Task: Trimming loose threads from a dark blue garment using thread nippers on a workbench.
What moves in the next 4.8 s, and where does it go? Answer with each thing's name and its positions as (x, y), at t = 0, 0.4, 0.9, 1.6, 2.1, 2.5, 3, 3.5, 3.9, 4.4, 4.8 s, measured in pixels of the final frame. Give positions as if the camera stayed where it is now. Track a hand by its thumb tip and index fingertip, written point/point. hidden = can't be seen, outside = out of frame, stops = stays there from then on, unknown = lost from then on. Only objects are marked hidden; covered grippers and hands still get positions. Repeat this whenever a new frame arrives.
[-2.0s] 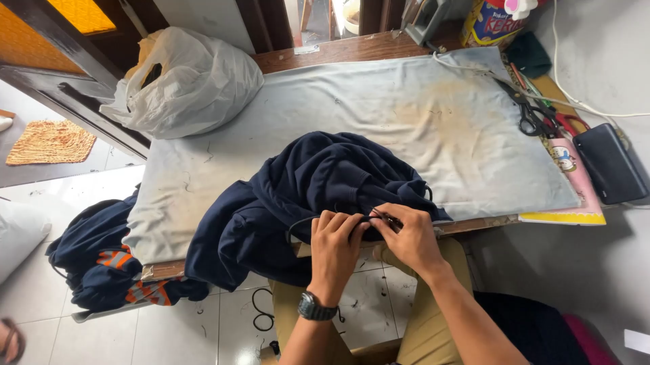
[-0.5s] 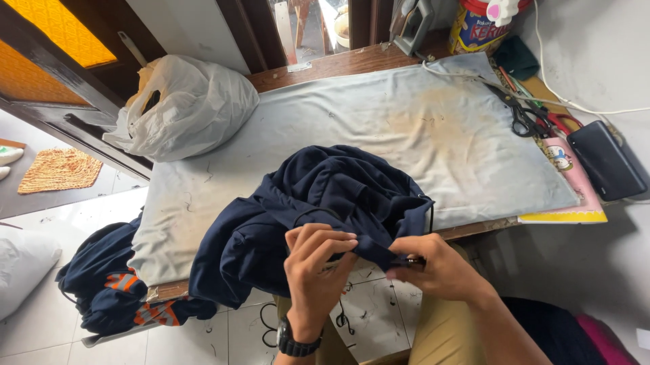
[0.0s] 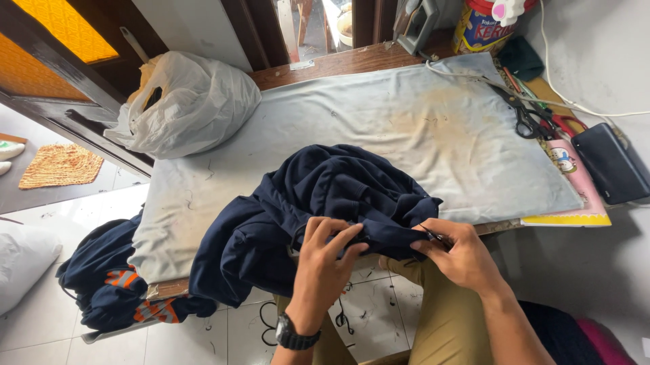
small black thread nippers: (437, 238) (442, 234) (440, 238) (436, 225) (393, 245) (387, 242) (388, 243) (379, 240) (395, 237) (373, 249) (371, 248)
left hand: (365, 242)/(361, 225) (347, 227)/(351, 231) (371, 234)/(369, 231) (359, 223)/(358, 229) (363, 219)/(360, 227) (368, 224)/(364, 232) (362, 221)/(362, 227) (363, 224)/(366, 232) (344, 223)/(343, 233) (347, 225)/(348, 235) (351, 227)/(351, 236)
right hand: (413, 242)/(411, 241) (418, 238)/(418, 235) (415, 237)/(416, 242) (416, 230)/(417, 224) (381, 250)/(384, 235) (376, 244)/(379, 234) (378, 246)/(380, 236) (366, 239)/(369, 229) (381, 235)/(386, 226) (364, 259)/(369, 236) (364, 256)/(367, 237)

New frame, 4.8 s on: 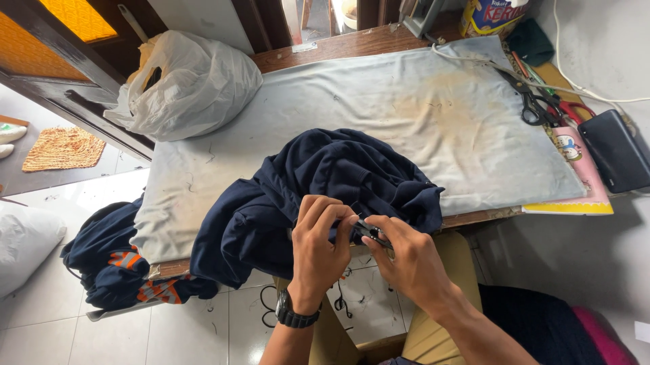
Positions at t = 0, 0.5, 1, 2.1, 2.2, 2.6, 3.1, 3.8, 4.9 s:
dark blue garment: (313, 191) (313, 190) (316, 195) (317, 197) (318, 197) (317, 198) (319, 201) stops
small black thread nippers: (372, 233) (384, 230) (393, 249) (406, 241) (407, 240) (418, 244) (418, 275) (423, 274) (408, 263)
left hand: (352, 212)/(352, 220) (348, 212)/(346, 222) (376, 262)/(359, 242) (356, 245)/(362, 251) (356, 245)/(363, 249) (356, 257)/(356, 232) (353, 259)/(361, 275) (376, 257)/(379, 265) (388, 299)/(394, 281)
right hand: (364, 241)/(367, 222) (377, 232)/(377, 221) (376, 260)/(380, 225) (388, 242)/(392, 252) (388, 241)/(392, 250) (399, 245)/(401, 242) (411, 270)/(413, 259) (412, 267)/(419, 263) (397, 297)/(397, 251)

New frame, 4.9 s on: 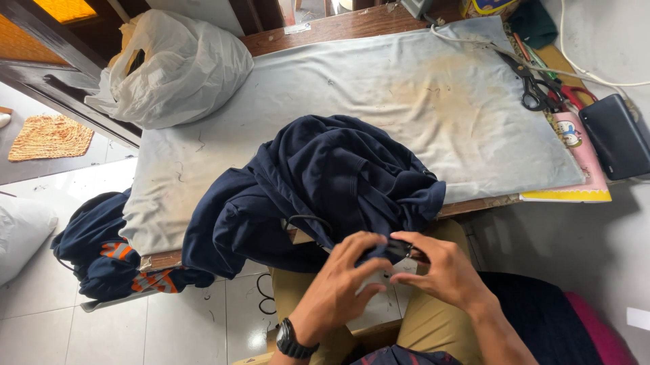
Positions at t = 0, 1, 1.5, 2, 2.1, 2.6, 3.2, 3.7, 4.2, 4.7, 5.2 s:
dark blue garment: (313, 191) (424, 186) (397, 156) (385, 185) (385, 181) (378, 182) (383, 184) (384, 182) (378, 188) (378, 188) (373, 178)
small black thread nippers: (404, 249) (466, 118) (501, 44) (423, 130) (408, 141) (397, 158) (404, 151) (406, 157) (403, 158) (359, 159) (419, 137)
left hand: (384, 286)/(390, 269) (244, 167)/(256, 143) (248, 115)/(204, 69) (382, 162)/(374, 137) (373, 150)/(371, 145) (350, 142)/(344, 150) (359, 175)/(373, 157) (361, 163)/(353, 170) (303, 152)/(303, 159) (318, 154)/(318, 163) (275, 182)/(271, 189)
right hand: (393, 284)/(393, 237) (624, 78)/(604, 95) (485, 31)/(489, 64) (409, 129)/(410, 124) (398, 145)/(399, 138) (387, 160)/(390, 158) (401, 153)/(395, 154) (396, 156)/(394, 156) (395, 160)/(393, 159) (351, 163)/(352, 155) (404, 130)/(411, 124)

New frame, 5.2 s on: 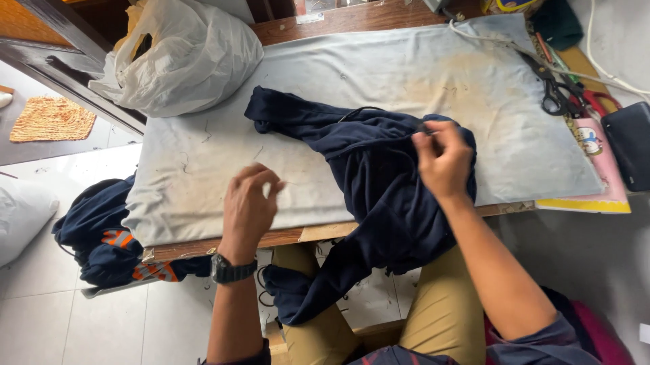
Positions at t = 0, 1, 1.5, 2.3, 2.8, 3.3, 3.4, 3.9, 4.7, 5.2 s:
dark blue garment: (386, 182) (381, 195) (363, 185) (360, 188) (360, 191) (356, 189) (356, 185) (356, 182) (363, 190) (353, 196)
small black thread nippers: (435, 141) (492, 111) (409, 144) (406, 154) (405, 154) (399, 156) (396, 154) (372, 203) (427, 184) (377, 176)
left hand: (283, 182)/(279, 189) (321, 141)/(316, 156) (330, 157)/(326, 140) (336, 157)/(333, 142) (317, 131)/(315, 136) (259, 155)/(246, 143) (302, 181)/(281, 174) (264, 167)/(282, 183) (314, 170)/(315, 174) (336, 168)/(320, 163)
right hand: (420, 133)/(427, 127) (469, 113)/(466, 112) (400, 147)/(405, 134) (398, 153)/(401, 148) (394, 155)/(398, 150) (385, 157)/(393, 153) (381, 152)/(390, 153) (362, 205)/(369, 200) (416, 185)/(417, 190) (368, 179)/(373, 172)

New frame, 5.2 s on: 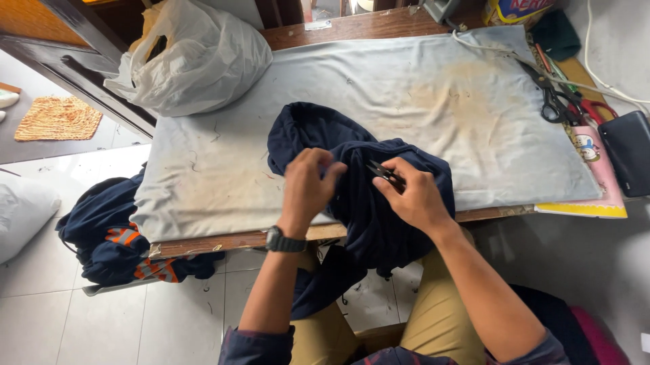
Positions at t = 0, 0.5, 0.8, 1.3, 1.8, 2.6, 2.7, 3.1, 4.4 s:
dark blue garment: (364, 193) (360, 192) (361, 191) (361, 191) (359, 190) (361, 186) (360, 187) (362, 185) (365, 228)
small black thread nippers: (386, 175) (380, 180) (384, 181) (384, 182) (385, 182) (349, 237) (345, 230) (341, 227) (424, 199)
left hand: (346, 167)/(331, 162) (334, 161)/(338, 165) (335, 156)/(336, 163) (264, 138)/(272, 158) (320, 211)/(321, 208) (314, 206)/(320, 213) (315, 206)/(322, 215) (322, 214)/(331, 221) (343, 191)/(349, 194)
right hand: (377, 179)/(382, 172) (370, 180)/(375, 177) (373, 182)/(376, 179) (376, 183)/(376, 182) (375, 183)/(377, 182) (354, 224)/(345, 249) (351, 220)/(343, 244) (342, 212)/(345, 240) (409, 205)/(404, 200)

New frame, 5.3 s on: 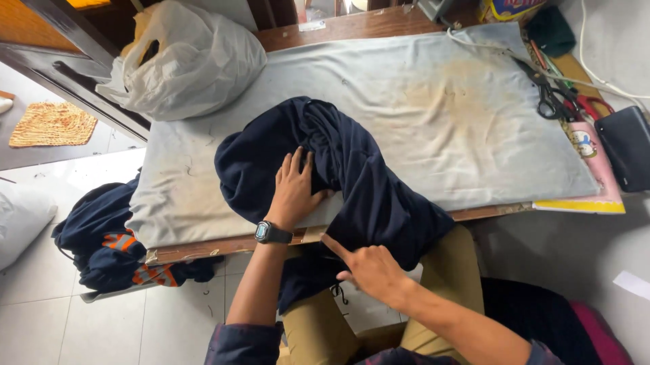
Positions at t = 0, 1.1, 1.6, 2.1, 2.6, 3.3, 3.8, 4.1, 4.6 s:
dark blue garment: (340, 172) (364, 174) (368, 170) (377, 176) (384, 175) (415, 185) (389, 188) (392, 182) (406, 183)
small black thread nippers: hidden (464, 190) (492, 167) (540, 200) (418, 258) (636, 93) (425, 138) (416, 218) (414, 275)
left hand: (333, 195)/(310, 154) (362, 211)/(353, 206) (378, 204)/(377, 209) (321, 221)/(309, 240) (413, 236)/(403, 254) (271, 226)/(280, 212) (344, 214)/(332, 189) (344, 209)/(331, 194) (419, 200)/(411, 173)
right hand: (338, 274)/(327, 235) (442, 190)/(445, 189) (473, 170)/(497, 145) (520, 191)/(544, 189) (409, 247)/(416, 240) (612, 80)/(610, 91) (403, 139)/(407, 128) (399, 220)/(403, 206) (400, 272)/(400, 247)

